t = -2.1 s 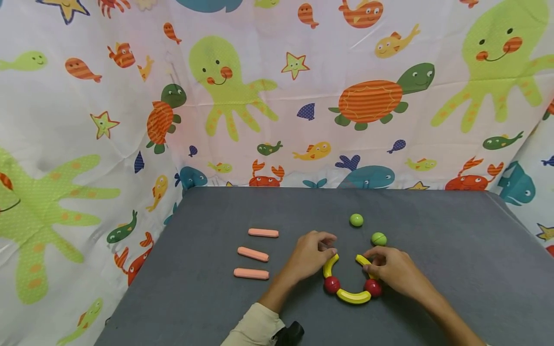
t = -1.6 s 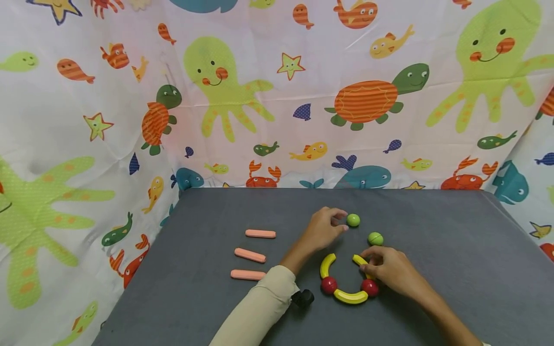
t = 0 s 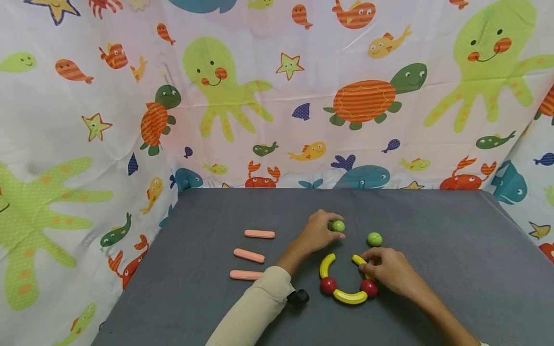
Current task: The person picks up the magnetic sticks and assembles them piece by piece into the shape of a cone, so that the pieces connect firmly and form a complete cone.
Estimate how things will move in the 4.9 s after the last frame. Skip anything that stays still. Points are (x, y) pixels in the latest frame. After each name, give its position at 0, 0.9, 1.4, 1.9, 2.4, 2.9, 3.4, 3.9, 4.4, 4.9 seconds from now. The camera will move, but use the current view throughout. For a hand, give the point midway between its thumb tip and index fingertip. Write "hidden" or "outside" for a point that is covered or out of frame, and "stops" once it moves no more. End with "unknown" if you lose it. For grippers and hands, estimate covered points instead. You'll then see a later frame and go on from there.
yellow curved magnetic sticks joined with red balls: (350, 283) (350, 281) (349, 282) (349, 282) (349, 283) (349, 280) (348, 279) (348, 277) (347, 279) (346, 268)
green magnetic ball: (338, 226) (342, 251) (344, 252) (344, 252) (344, 253) (345, 253) (346, 252) (346, 253) (357, 260) (366, 262)
left hand: (346, 227) (347, 250) (348, 251) (338, 252) (334, 251) (336, 245) (338, 248) (324, 253) (296, 257) (266, 259)
right hand: (360, 264) (358, 257) (357, 259) (356, 259) (357, 259) (357, 259) (357, 258) (347, 255) (354, 257) (359, 259)

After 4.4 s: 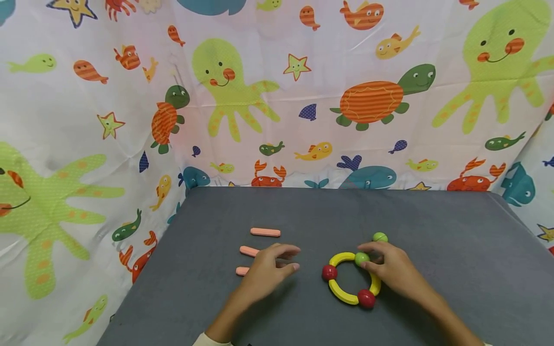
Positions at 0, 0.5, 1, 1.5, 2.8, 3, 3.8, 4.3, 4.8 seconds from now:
yellow curved magnetic sticks joined with red balls: (352, 279) (351, 268) stops
green magnetic ball: (362, 259) (371, 262) (374, 264) (375, 270) (374, 273) stops
pink magnetic stick: (243, 271) (243, 271) (254, 274) (260, 272) (312, 233) (323, 229) (349, 229) stops
left hand: (302, 256) (272, 257) (259, 272) (264, 269) (314, 234) (324, 233) (350, 232) (349, 235) (327, 237)
right hand: (359, 257) (365, 259) (369, 262) (372, 268) (371, 272) stops

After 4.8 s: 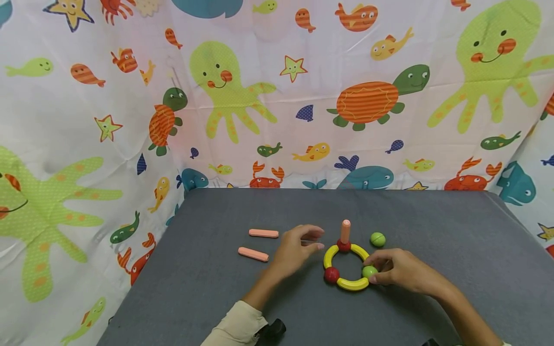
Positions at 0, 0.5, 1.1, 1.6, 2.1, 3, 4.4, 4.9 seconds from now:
green magnetic ball: (370, 273) (370, 273) (369, 273) (369, 273) (365, 277) (357, 280) stops
pink magnetic stick: (254, 254) (254, 254) (255, 255) (253, 256) (253, 256) (256, 255) (317, 243) (321, 247)
left hand: (325, 237) (282, 241) (258, 247) (257, 251) (256, 253) (259, 254) (321, 248) (327, 251)
right hand: (367, 271) (366, 272) (367, 271) (366, 272) (363, 275) (356, 279) (356, 279) unknown

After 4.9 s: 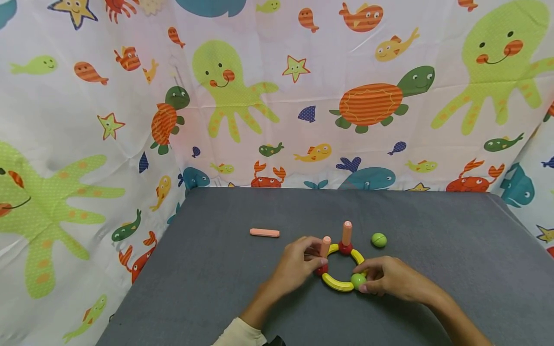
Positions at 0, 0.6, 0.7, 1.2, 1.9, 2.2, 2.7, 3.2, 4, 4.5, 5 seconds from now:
green magnetic ball: (359, 281) (358, 280) (359, 282) (358, 282) (355, 286) (348, 287) (340, 285) (329, 275) (325, 269) stops
pink magnetic stick: (347, 233) (347, 233) (347, 234) (347, 234) (353, 237) (359, 239) (369, 248) (370, 257) stops
pink magnetic stick: (325, 248) (324, 249) (325, 249) (325, 250) (326, 250) (329, 245) (336, 236) (344, 235) stops
left hand: (329, 252) (328, 255) (326, 256) (325, 259) (325, 260) (326, 255) (333, 245) (341, 242) (341, 238) (307, 233) (275, 225)

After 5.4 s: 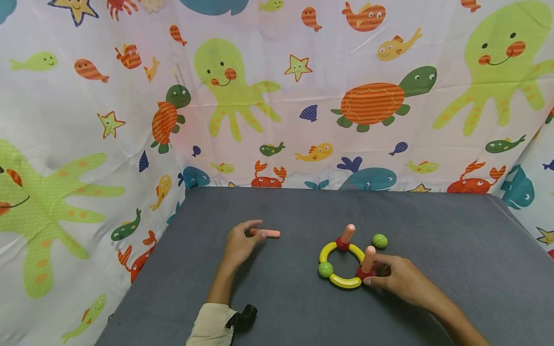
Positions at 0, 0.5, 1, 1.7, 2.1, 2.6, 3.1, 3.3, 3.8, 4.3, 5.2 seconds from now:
pink magnetic stick: (267, 233) (268, 234) (270, 237) (280, 233) (299, 237) (322, 243) (332, 250) stops
left hand: (267, 226) (268, 233) (270, 239) (279, 236) (299, 241) (324, 249) (332, 255) stops
right hand: (364, 276) (364, 276) (364, 276) (364, 276) (364, 275) (364, 276) (364, 276) (363, 276) (364, 275) (378, 252) (376, 241)

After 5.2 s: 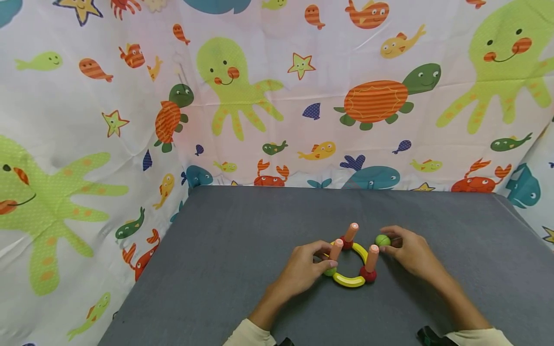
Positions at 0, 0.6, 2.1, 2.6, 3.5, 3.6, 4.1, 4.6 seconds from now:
green magnetic ball: (383, 241) (377, 230) (353, 230) (350, 233) stops
right hand: (380, 240) (375, 229) (354, 229) (350, 232) (359, 237) (361, 242) (364, 259) (361, 255)

